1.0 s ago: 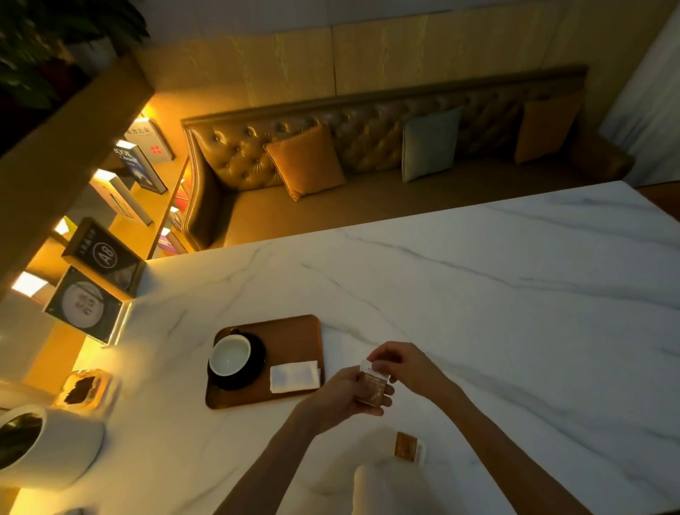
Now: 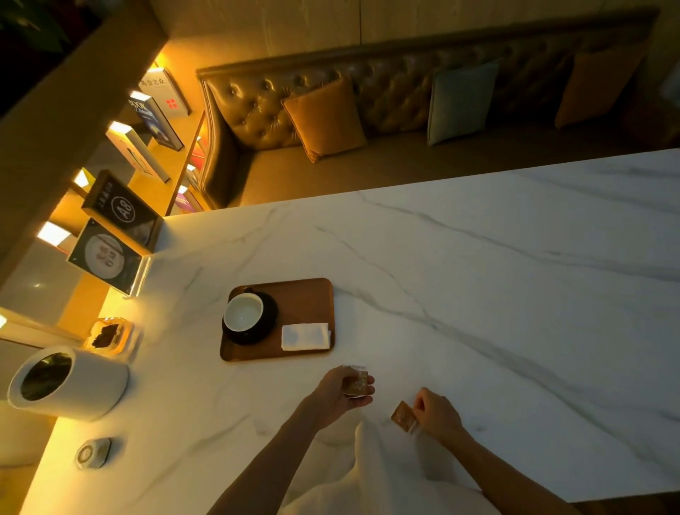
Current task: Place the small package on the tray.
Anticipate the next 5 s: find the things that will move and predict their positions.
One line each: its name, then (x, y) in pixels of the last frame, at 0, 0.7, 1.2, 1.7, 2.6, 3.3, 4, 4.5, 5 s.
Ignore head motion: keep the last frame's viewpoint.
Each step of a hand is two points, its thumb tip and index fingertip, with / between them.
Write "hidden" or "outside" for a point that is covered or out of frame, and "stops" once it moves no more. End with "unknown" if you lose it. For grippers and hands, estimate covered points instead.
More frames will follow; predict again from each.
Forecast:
small brown and white packet: (355, 383) (350, 380) (362, 369) (296, 375) (194, 377) (193, 374) (237, 355) (273, 313) (309, 297)
small brown and white packet: (406, 417) (386, 364) (363, 358) (294, 373) (184, 379) (183, 375) (232, 355) (273, 312) (311, 299)
left hand: (360, 377)/(366, 376) (353, 358)/(365, 373) (362, 351)/(377, 350) (298, 353)/(318, 350) (179, 367)/(209, 359) (177, 367)/(209, 355) (224, 355)/(233, 344) (261, 320)/(261, 311) (294, 301)/(298, 295)
right hand: (421, 407)/(420, 409) (393, 349)/(387, 353) (369, 336)/(359, 324) (298, 386)/(285, 342) (191, 398)/(188, 347) (191, 383)/(198, 373) (248, 352)/(245, 344) (286, 307)/(287, 300) (327, 293)/(325, 290)

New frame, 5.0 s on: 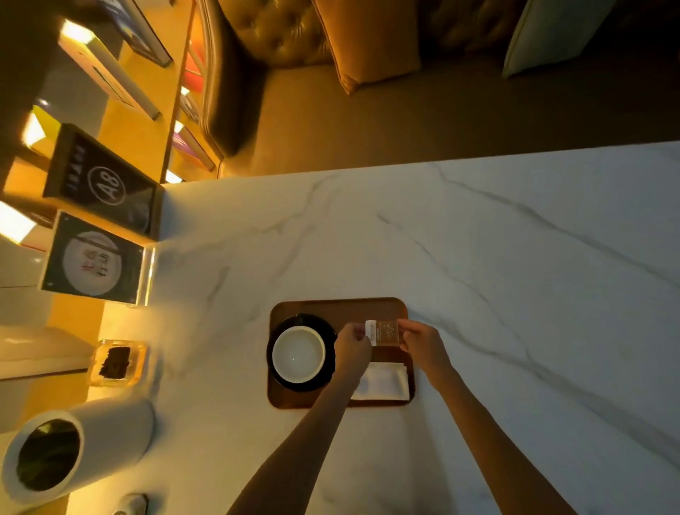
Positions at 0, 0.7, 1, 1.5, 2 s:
left hand: (365, 341)/(369, 331) (365, 342)/(365, 329) (366, 343)/(365, 329) (365, 351)/(371, 327) (359, 359)/(371, 330)
right hand: (408, 331)/(401, 322) (400, 333)/(397, 322) (399, 333)/(397, 322) (383, 353)/(382, 334) (382, 341)/(382, 332)

